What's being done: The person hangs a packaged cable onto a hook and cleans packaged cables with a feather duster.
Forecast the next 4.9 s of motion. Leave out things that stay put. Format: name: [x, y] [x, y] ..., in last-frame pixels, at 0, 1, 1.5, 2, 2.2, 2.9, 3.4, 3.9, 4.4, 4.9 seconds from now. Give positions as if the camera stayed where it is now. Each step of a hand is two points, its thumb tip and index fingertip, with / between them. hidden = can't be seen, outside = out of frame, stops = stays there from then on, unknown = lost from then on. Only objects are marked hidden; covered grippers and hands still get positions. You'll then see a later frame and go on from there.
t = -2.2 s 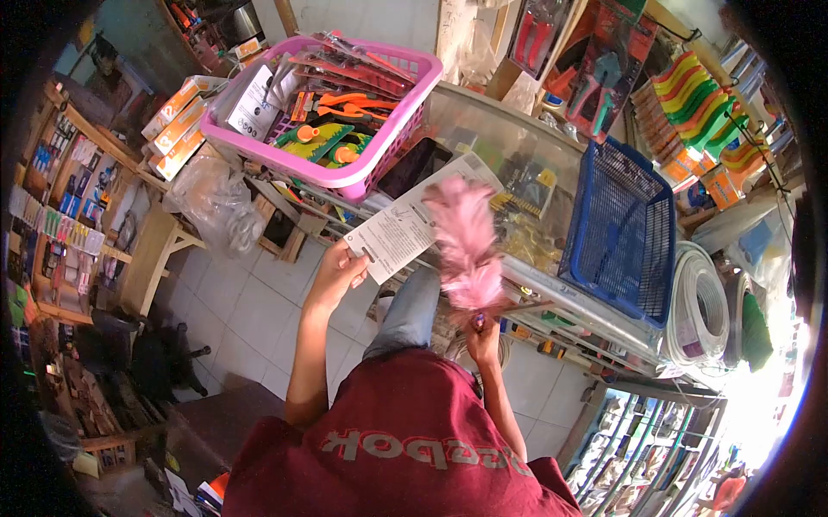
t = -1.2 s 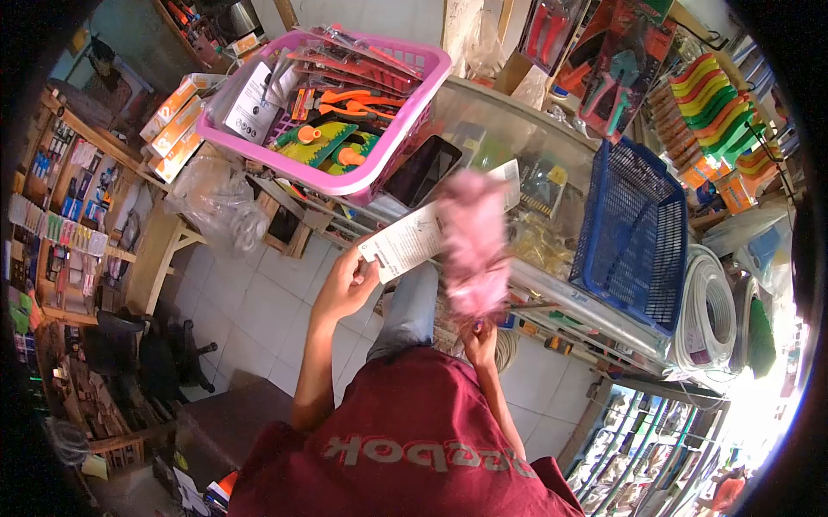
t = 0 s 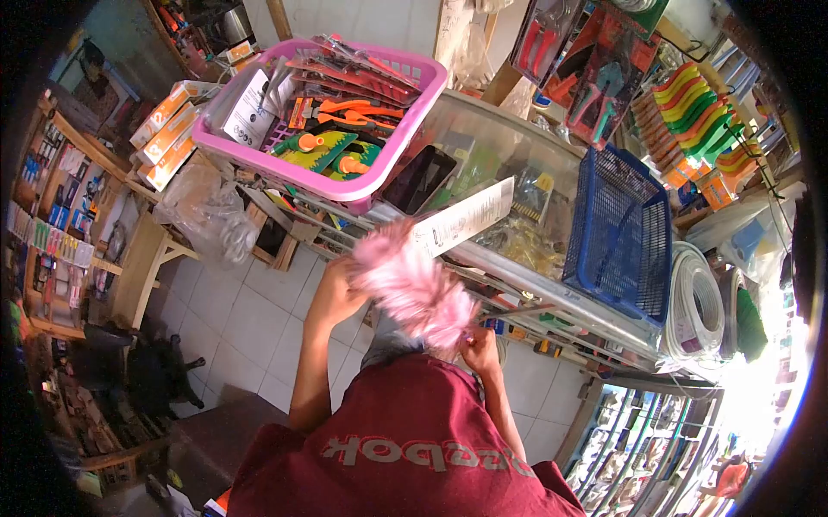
pink feather duster: [417, 290] [443, 273] [439, 281] [502, 253] [481, 264] [401, 301] [470, 261] [517, 248] [540, 232] [513, 239]
white cable in blue blister pack: [440, 229] [467, 208] [454, 215] [435, 226] [427, 230] [438, 224] [409, 240] [442, 222] [445, 223] [438, 225]
left hand: [375, 276]/[382, 249] [402, 272]/[405, 252] [401, 280]/[401, 260] [403, 264]/[414, 247] [406, 266]/[411, 247] [398, 283]/[397, 257] [400, 270]/[408, 254] [403, 266]/[416, 249] [404, 268]/[417, 250] [413, 275]/[420, 238]
right hand: [468, 336]/[467, 336] [477, 341]/[481, 340] [476, 346]/[478, 340] [493, 329]/[497, 334] [482, 336]/[483, 342] [454, 353]/[460, 349] [479, 334]/[482, 334] [479, 326]/[479, 329] [491, 314]/[492, 315] [478, 318]/[477, 320]

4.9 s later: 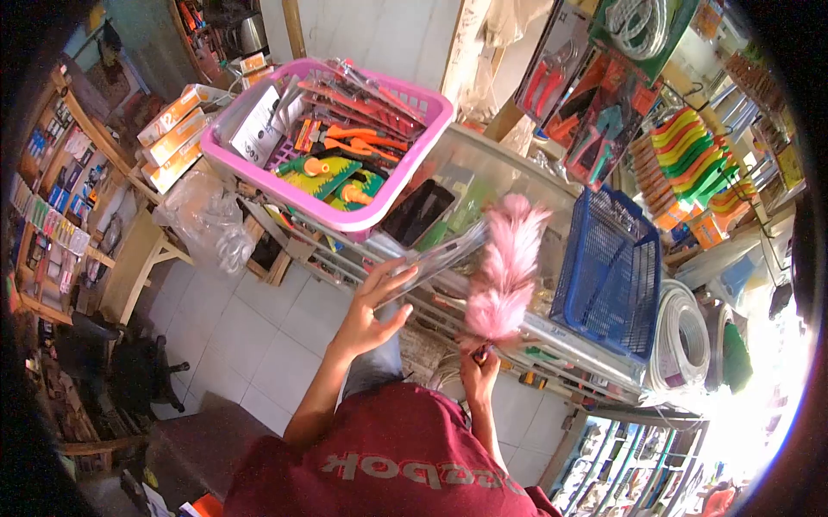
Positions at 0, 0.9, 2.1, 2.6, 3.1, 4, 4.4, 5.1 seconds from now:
pink feather duster: [505, 275] [521, 302] [492, 308] [363, 387] [368, 262] [282, 317] [293, 311] [279, 306]
white cable in blue blister pack: [433, 261] [454, 302] [438, 331] [321, 348] [246, 372] [221, 378] [208, 354] [187, 372]
left hand: [407, 307]/[416, 273] [435, 383]/[446, 331] [437, 383]/[416, 322] [346, 398]/[313, 360] [259, 408]/[233, 358] [225, 412]/[216, 357] [214, 383]/[186, 343] [204, 393]/[166, 357]
right hand: [466, 350]/[464, 351] [446, 320]/[428, 309] [440, 358]/[443, 341] [386, 374]/[372, 357] [358, 345]/[354, 328] [316, 365]/[314, 349] [321, 353]/[318, 332] [325, 358]/[314, 341]

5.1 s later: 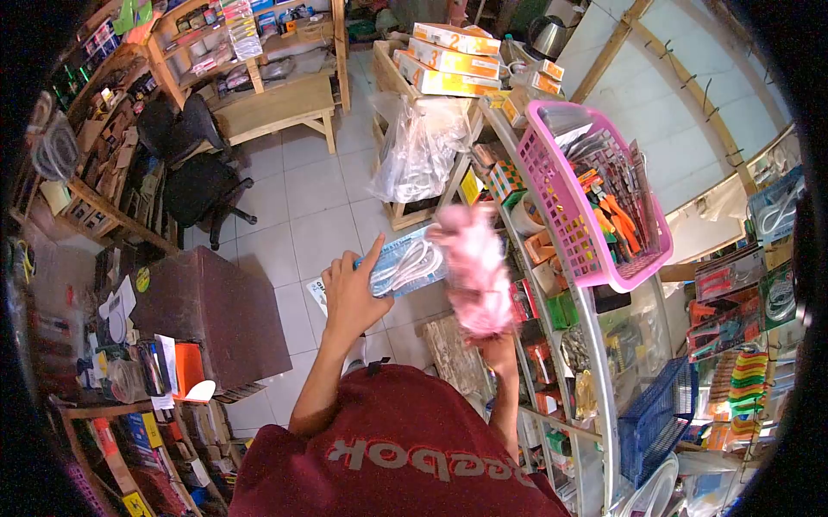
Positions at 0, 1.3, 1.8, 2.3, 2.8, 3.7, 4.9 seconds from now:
pink feather duster: [475, 274] [499, 305] [517, 332] [506, 339] [500, 370] [490, 395] [482, 289]
white cable in blue blister pack: [392, 269] [450, 301] [481, 329] [457, 307] [483, 310] [504, 310] [348, 340]
left hand: [386, 298]/[383, 238] [447, 328]/[438, 276] [458, 310]/[491, 311] [448, 286]/[477, 284] [472, 302]/[503, 304] [492, 305]/[524, 297] [310, 310]/[373, 306]
right hand: [480, 340]/[478, 321] [483, 368]/[484, 353] [518, 381]/[527, 354] [518, 379]/[526, 361] [532, 390]/[531, 368] [522, 396]/[523, 384] [451, 349]/[457, 351]

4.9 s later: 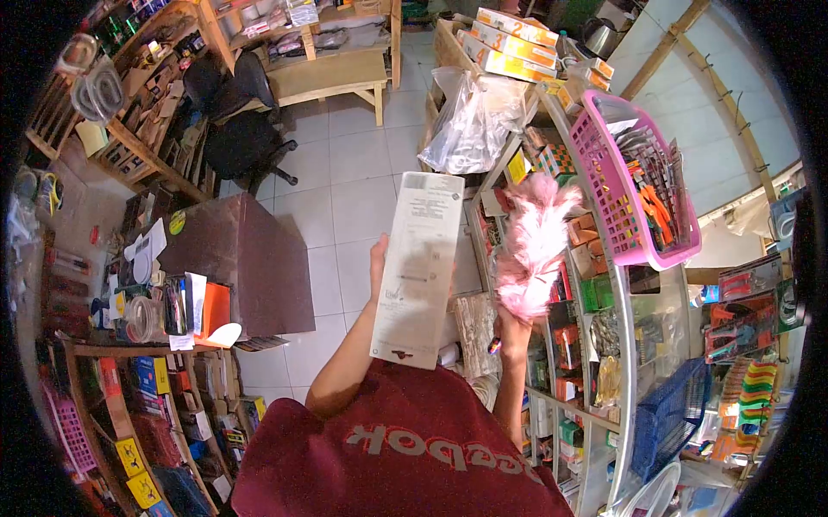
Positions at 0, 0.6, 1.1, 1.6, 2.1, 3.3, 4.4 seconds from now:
pink feather duster: [534, 248] [529, 287] [485, 268] [554, 273] [555, 292] [536, 327] [518, 328]
white cable in blue blister pack: [417, 269] [422, 237] [410, 239] [438, 247] [449, 301] [481, 323] [473, 319]
left hand: [383, 234]/[445, 239] [380, 224]/[416, 218] [390, 230]/[418, 220] [400, 232]/[426, 222] [417, 294]/[432, 275] [470, 313]/[485, 306] [463, 307]/[473, 302]
right hand: [499, 304]/[504, 306] [480, 333]/[477, 319] [506, 323]/[506, 317] [511, 326]/[513, 323] [526, 348]/[529, 347] [514, 374]/[522, 358] [524, 371]/[528, 360]

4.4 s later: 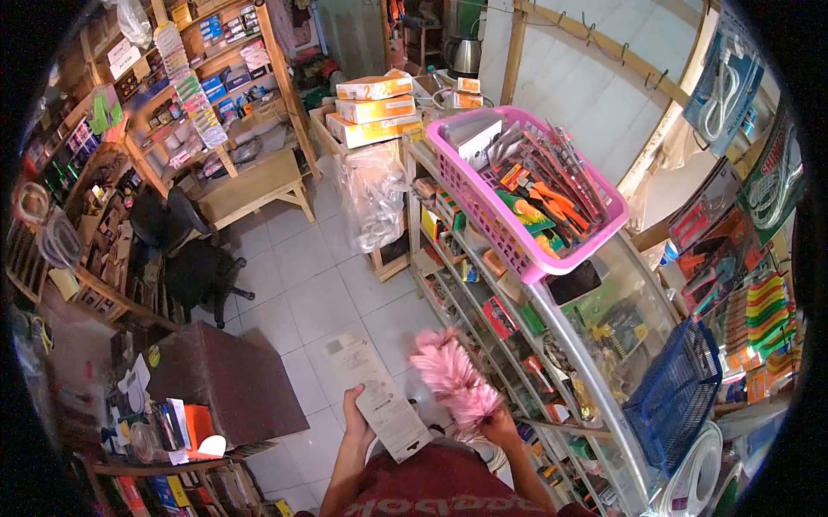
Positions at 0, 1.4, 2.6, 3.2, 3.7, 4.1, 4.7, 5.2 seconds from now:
pink feather duster: [455, 381] [418, 381] [448, 348] [453, 324] [422, 305] [398, 319] [385, 291] [388, 292]
white cable in blue blister pack: [376, 394] [370, 335] [403, 335] [402, 333] [359, 349] [331, 364] [305, 391] [348, 399]
left hand: [358, 387]/[377, 378] [339, 324]/[369, 317] [385, 317]/[404, 313] [381, 317]/[407, 317] [346, 345]/[350, 330] [334, 376]/[315, 354] [324, 407]/[296, 384] [362, 416]/[344, 389]
right hand: [476, 421]/[478, 408] [428, 412]/[434, 406] [464, 393]/[472, 386] [457, 379]/[465, 380] [432, 369]/[442, 374] [412, 387]/[426, 390] [391, 373]/[391, 375] [396, 381]/[399, 377]

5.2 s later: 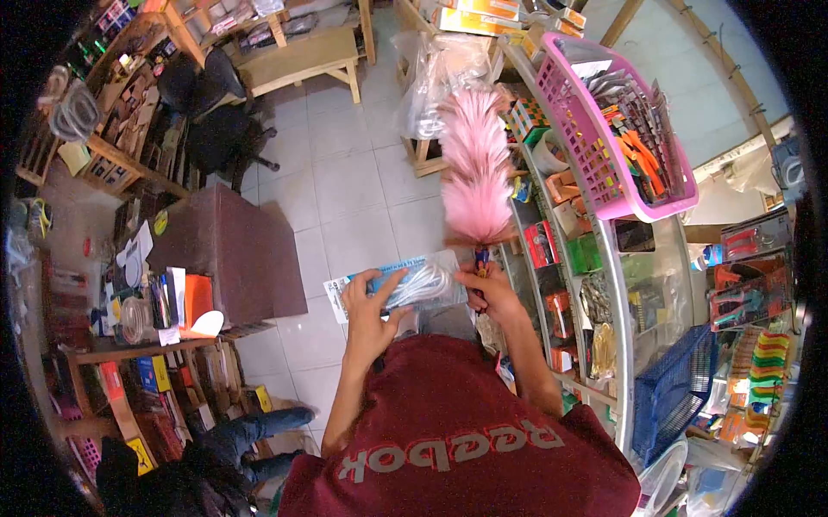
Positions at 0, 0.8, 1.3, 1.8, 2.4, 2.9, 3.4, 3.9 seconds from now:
pink feather duster: [476, 174] [538, 168] [594, 230] [586, 233] [519, 211] [522, 220] [507, 236] [520, 240]
white cable in blue blister pack: [399, 286] [404, 233] [440, 233] [461, 221] [499, 175] [483, 209] [468, 269] [462, 272]
left hand: [411, 309]/[401, 273] [406, 263]/[389, 223] [428, 237]/[450, 229] [466, 235]/[464, 219] [505, 186]/[501, 174] [488, 224]/[485, 204] [479, 285]/[490, 262] [459, 296]/[461, 267]
right hand: [459, 275]/[459, 272] [468, 253]/[477, 251] [495, 281]/[503, 276] [529, 296]/[529, 302] [506, 299]/[511, 294] [522, 302]/[526, 309] [562, 300]/[565, 291] [529, 312]/[536, 315]

